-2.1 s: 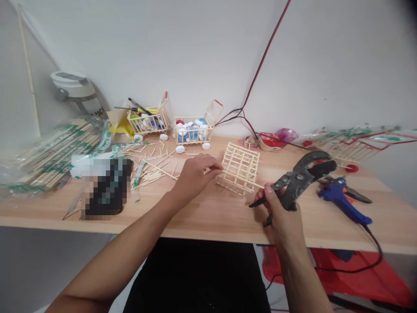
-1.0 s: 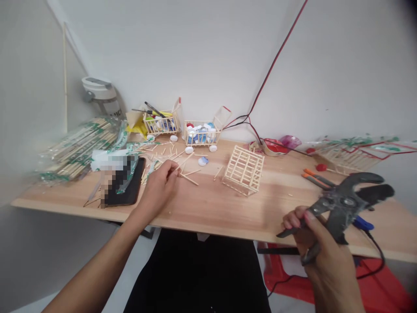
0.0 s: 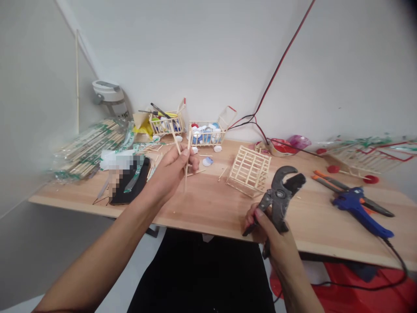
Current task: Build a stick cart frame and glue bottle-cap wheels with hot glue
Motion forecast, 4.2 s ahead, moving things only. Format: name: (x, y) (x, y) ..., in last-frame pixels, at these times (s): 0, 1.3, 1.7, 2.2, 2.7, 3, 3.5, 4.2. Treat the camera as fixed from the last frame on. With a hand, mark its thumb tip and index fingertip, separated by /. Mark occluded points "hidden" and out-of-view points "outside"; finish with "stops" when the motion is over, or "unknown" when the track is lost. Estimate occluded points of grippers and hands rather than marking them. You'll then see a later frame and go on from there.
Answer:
black ratchet cutter: (277, 205) (238, 203) (237, 203) (238, 201) (240, 200) (240, 200) (237, 202) (235, 203)
pair of wooden sticks: (183, 153) (206, 181) (205, 180) (210, 186) (216, 198) (215, 199) (213, 197) (215, 201)
left hand: (189, 149)/(192, 155) (211, 169)/(209, 167) (206, 166)/(207, 172) (212, 174)/(216, 182) (220, 184)/(223, 196) (218, 185)/(221, 199) (214, 183)/(221, 198) (216, 186)/(223, 197)
right hand: (255, 209)/(252, 217) (223, 214)/(225, 225) (222, 217)/(224, 226) (224, 212)/(226, 225) (223, 211)/(223, 216) (222, 211)/(220, 211) (222, 214)/(221, 217) (220, 215)/(219, 217)

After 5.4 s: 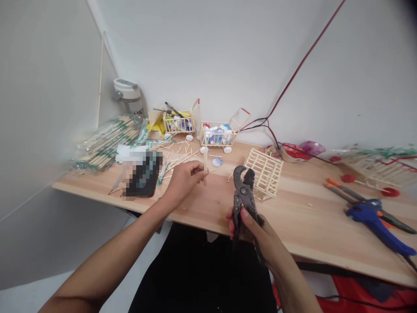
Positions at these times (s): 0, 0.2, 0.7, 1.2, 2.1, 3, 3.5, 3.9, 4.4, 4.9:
black ratchet cutter: (244, 201) (243, 201) (244, 201) (263, 185) (254, 187) (247, 210) (245, 209) (242, 207) (230, 200) (224, 195)
pair of wooden sticks: (206, 165) (207, 165) (208, 166) (227, 197) (228, 210) (217, 203) (215, 201) (217, 198) (210, 194) (205, 189)
left hand: (208, 173)/(205, 180) (208, 176)/(203, 182) (212, 176)/(206, 185) (236, 213)/(224, 218) (242, 208)/(231, 218) (227, 204)/(219, 211) (219, 204)/(214, 212) (214, 204)/(207, 213) (204, 198)/(200, 205) (201, 192)/(197, 200)
right hand: (240, 209)/(227, 216) (239, 209)/(230, 220) (239, 208)/(227, 217) (245, 194)/(239, 196) (239, 199)/(240, 210) (250, 214)/(251, 237) (245, 215)/(242, 227) (240, 217)/(249, 235) (228, 208)/(241, 226) (222, 202)/(232, 217)

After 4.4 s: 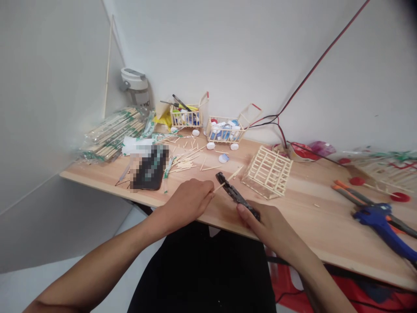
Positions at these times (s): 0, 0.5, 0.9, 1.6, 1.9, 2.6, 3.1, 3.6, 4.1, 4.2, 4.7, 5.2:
black ratchet cutter: (238, 197) (231, 191) (229, 189) (228, 189) (232, 190) (242, 190) (253, 182) (252, 182) (250, 182) (249, 182) (246, 203) (243, 206)
pair of wooden sticks: (217, 190) (212, 185) (206, 186) (208, 186) (209, 185) (223, 168) (203, 157) (204, 161) (198, 158) (200, 157) (216, 193) (216, 202)
left hand: (212, 193)/(207, 200) (208, 188)/(204, 195) (207, 190)/(203, 199) (208, 189)/(207, 197) (213, 188)/(212, 194) (218, 177)/(219, 183) (206, 164)/(203, 168) (209, 171)/(206, 172) (204, 167)/(201, 168) (207, 168)/(202, 170) (224, 203)/(220, 201) (224, 209)/(226, 203)
right hand: (237, 204)/(248, 223) (230, 198)/(239, 214) (225, 195)/(235, 210) (225, 195)/(234, 210) (229, 194)/(239, 212) (245, 193)/(240, 207) (258, 186)/(241, 190) (257, 189)/(239, 191) (254, 188)/(237, 192) (253, 189)/(237, 192) (256, 209)/(248, 224) (249, 208)/(252, 231)

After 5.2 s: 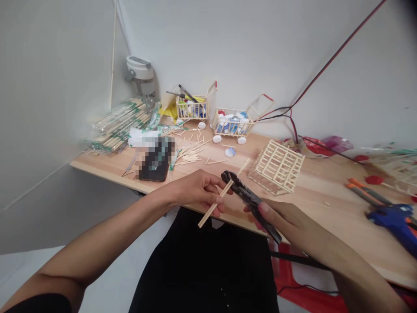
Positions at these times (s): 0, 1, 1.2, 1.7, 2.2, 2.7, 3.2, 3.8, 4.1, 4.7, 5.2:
black ratchet cutter: (250, 200) (249, 198) (248, 197) (245, 198) (235, 190) (229, 184) (239, 181) (248, 179) (249, 179) (325, 219) (353, 184)
pair of wooden sticks: (222, 195) (222, 194) (222, 194) (220, 194) (208, 197) (202, 194) (203, 177) (209, 166) (209, 166) (219, 151) (234, 132)
left hand: (230, 202)/(232, 197) (227, 204)/(235, 195) (224, 203)/(235, 194) (222, 204)/(233, 194) (218, 197)/(224, 190) (213, 193)/(218, 185) (212, 171)/(209, 169) (213, 165)/(213, 165) (213, 165)/(214, 166) (227, 144)/(224, 146) (241, 134)/(237, 137)
right hand: (256, 202)/(258, 225) (251, 207)/(263, 226) (247, 207)/(261, 224) (243, 206)/(257, 220) (235, 198)/(247, 212) (229, 193)/(241, 205) (244, 191)/(248, 212) (250, 189)/(249, 210) (250, 190)/(249, 211) (330, 227)/(281, 211) (340, 176)/(317, 186)

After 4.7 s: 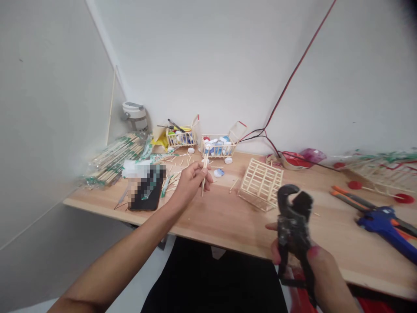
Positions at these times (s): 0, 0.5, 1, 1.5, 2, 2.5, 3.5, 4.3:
black ratchet cutter: (295, 233) (318, 195) (291, 182) (290, 187) (292, 184) stops
pair of wooden sticks: (205, 176) (218, 156) (213, 161) (220, 166) (233, 181) (202, 175) (237, 171) (231, 163)
wooden stick cart frame: (261, 184) (261, 184) (261, 184) (261, 184) (261, 184) (261, 184) (263, 169) (254, 160)
left hand: (210, 169)/(210, 170) (224, 158)/(221, 160) (221, 167)/(220, 164) (224, 172)/(227, 170) (227, 184)/(226, 188) (195, 179)/(195, 183) (245, 184)/(246, 170) (235, 173)/(237, 160)
right hand: (311, 241)/(270, 229) (317, 187)/(304, 198) (284, 183)/(302, 189) (308, 180)/(301, 180) (312, 180)/(302, 180) (317, 178)/(308, 176) (279, 186)/(273, 178) (266, 174)/(265, 165)

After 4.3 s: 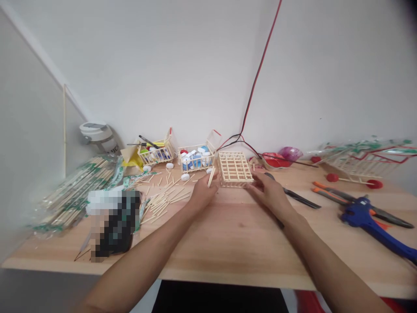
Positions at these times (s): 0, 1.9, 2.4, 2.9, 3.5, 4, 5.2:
pair of wooden sticks: (212, 177) (247, 229) (261, 245) (199, 167) (211, 188) (212, 182) (206, 184)
white bottle cap: (201, 187) (201, 187) (201, 187) (201, 187) (208, 195) (210, 201) (210, 201)
blue bottle cap: (203, 186) (203, 186) (203, 186) (203, 186) (209, 193) (212, 188) (232, 203)
left hand: (217, 187)/(218, 172) (251, 243)/(280, 227) (264, 259)/(262, 273) (198, 176)/(201, 174) (207, 197)/(210, 194) (215, 190)/(216, 189) (202, 187)/(204, 189)

